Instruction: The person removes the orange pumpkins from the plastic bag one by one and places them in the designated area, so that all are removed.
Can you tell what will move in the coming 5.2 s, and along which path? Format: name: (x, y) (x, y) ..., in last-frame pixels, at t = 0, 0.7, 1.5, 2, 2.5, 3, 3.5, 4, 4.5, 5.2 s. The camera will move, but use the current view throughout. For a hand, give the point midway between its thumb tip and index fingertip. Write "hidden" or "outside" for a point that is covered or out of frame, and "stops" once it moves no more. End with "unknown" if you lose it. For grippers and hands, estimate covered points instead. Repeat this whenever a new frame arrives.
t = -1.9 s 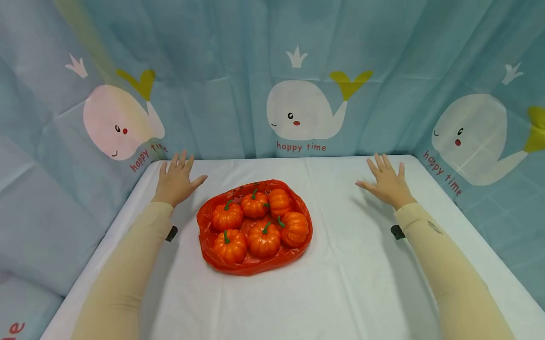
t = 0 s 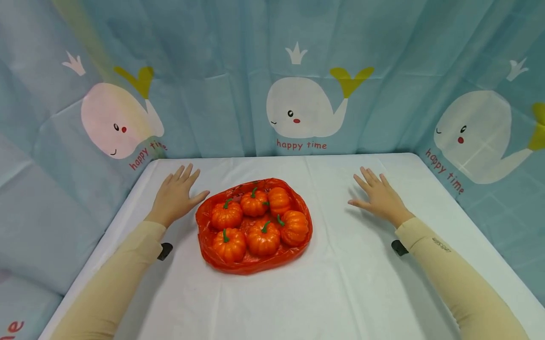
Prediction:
left hand: (195, 182) (198, 188) (202, 195) (205, 195) stops

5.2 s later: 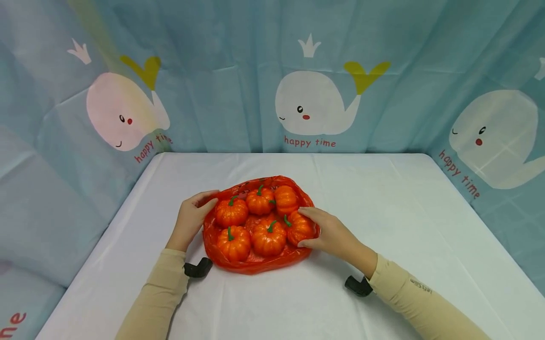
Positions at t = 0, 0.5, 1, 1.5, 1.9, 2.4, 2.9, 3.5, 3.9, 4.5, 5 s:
small orange pumpkin: (301, 228) (302, 226) (305, 220) (311, 212) (318, 204) (327, 195) (333, 192) (343, 190) stops
right hand: (293, 230) (295, 227) (300, 222) (309, 212) (315, 205) (325, 196) (333, 192) (345, 186) stops

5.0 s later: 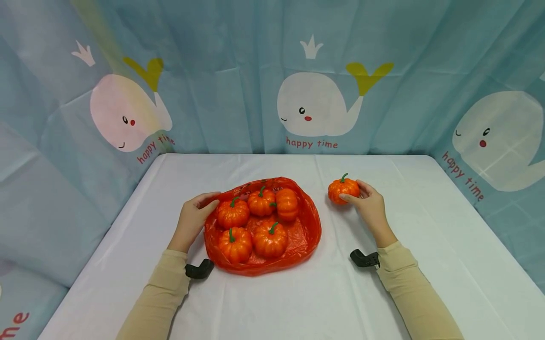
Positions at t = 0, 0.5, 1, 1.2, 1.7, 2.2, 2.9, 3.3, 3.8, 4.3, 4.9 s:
right hand: (346, 187) (346, 188) (347, 189) (346, 189) (348, 192) (348, 194) (357, 182) (350, 178) (315, 194) (289, 213) (274, 230)

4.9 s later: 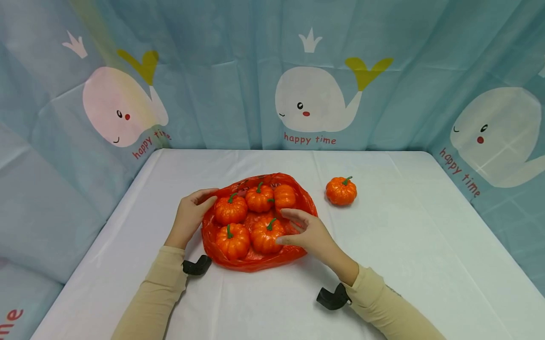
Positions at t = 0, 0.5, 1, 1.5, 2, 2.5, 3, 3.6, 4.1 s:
small orange pumpkin: (268, 236) (268, 236) (268, 235) (268, 235) (268, 235) (268, 235) (269, 233) (276, 223) (288, 210)
right hand: (273, 227) (270, 230) (268, 233) (268, 233) (268, 233) (268, 234) (270, 231) (277, 220) (291, 209)

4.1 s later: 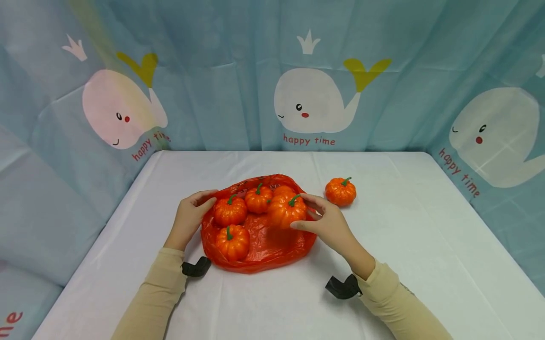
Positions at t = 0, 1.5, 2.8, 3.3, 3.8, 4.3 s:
small orange pumpkin: (287, 211) (336, 198) (380, 194) (378, 190) stops
right hand: (290, 210) (342, 199) (385, 192) stops

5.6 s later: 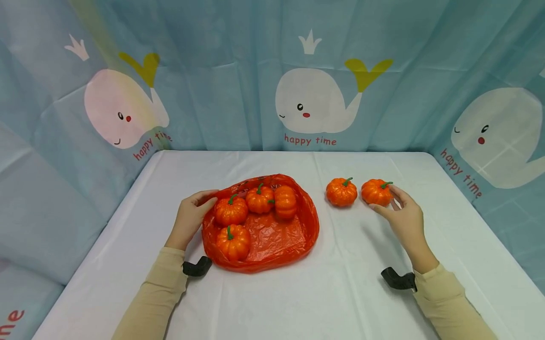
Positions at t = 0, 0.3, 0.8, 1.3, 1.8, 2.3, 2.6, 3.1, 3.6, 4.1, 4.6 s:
right hand: (378, 194) (358, 202) (336, 205) (315, 205) (295, 204) (282, 203) (278, 200) (276, 201) (278, 201) (280, 203) (280, 206)

